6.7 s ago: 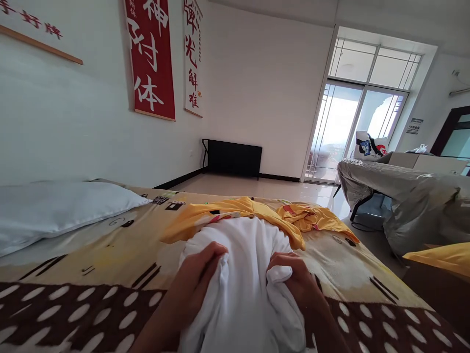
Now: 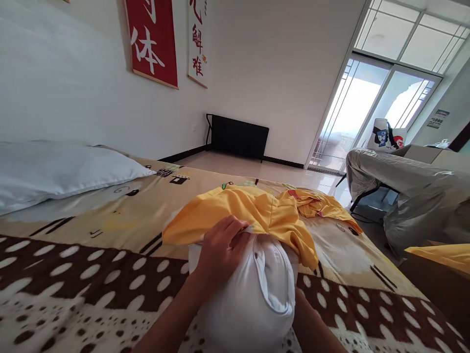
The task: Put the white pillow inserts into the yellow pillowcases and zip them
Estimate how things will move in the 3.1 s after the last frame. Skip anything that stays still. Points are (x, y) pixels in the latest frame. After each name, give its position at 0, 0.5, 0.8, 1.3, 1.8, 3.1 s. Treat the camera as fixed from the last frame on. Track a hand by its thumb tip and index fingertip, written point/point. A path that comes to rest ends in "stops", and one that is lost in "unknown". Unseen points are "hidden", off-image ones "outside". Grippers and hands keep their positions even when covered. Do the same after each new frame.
white pillow insert: (248, 294) (270, 285) (260, 275) (243, 257) (243, 264) (251, 254)
yellow cartoon pillowcase: (242, 211) (256, 213) (250, 208) (239, 196) (241, 205) (250, 201)
left hand: (247, 230)/(249, 233) (279, 272)/(273, 261) (248, 242)/(253, 242) (231, 220)/(223, 224) (246, 235)/(242, 242) (239, 230)/(240, 248)

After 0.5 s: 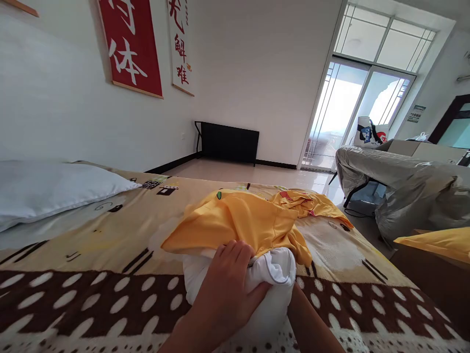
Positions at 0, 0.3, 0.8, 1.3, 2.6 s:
white pillow insert: (253, 294) (245, 284) (226, 267) (228, 275) (236, 263)
yellow cartoon pillowcase: (239, 221) (233, 216) (222, 205) (223, 214) (232, 208)
left hand: (264, 279)/(255, 268) (233, 250)/(237, 251) (215, 229)/(206, 235) (229, 244)/(225, 252) (221, 239)/(223, 258)

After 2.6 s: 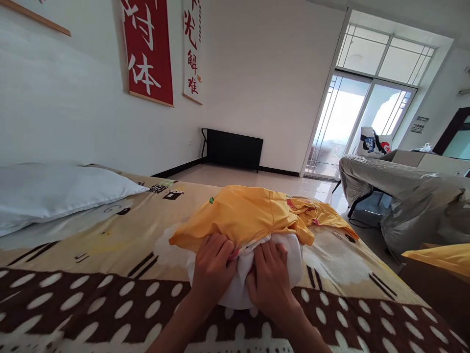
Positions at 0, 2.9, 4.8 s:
white pillow insert: (244, 270) (263, 260) (268, 265)
yellow cartoon pillowcase: (241, 215) (242, 210) (213, 217)
left hand: (230, 245)/(232, 264) (209, 260)/(211, 270) (231, 244)/(253, 235)
right hand: (256, 269)/(250, 253) (229, 282)/(237, 252) (292, 226)/(296, 221)

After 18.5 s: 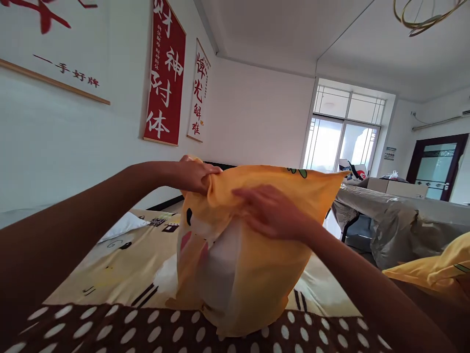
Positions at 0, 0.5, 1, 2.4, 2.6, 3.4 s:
white pillow insert: (224, 263) (221, 278) (236, 215) (256, 179) (262, 218) hidden
yellow cartoon pillowcase: (253, 245) (248, 253) (235, 190) (261, 159) (265, 178) hidden
left hand: (212, 191)/(221, 173) (208, 207)/(216, 202) (209, 109)/(197, 107) (256, 87)/(242, 68) (245, 120)/(225, 108) unknown
right hand: (249, 216)/(233, 196) (287, 217)/(286, 211) (299, 145)/(296, 137) (345, 66)/(332, 58) (303, 79)/(288, 90) (315, 241)/(290, 208)

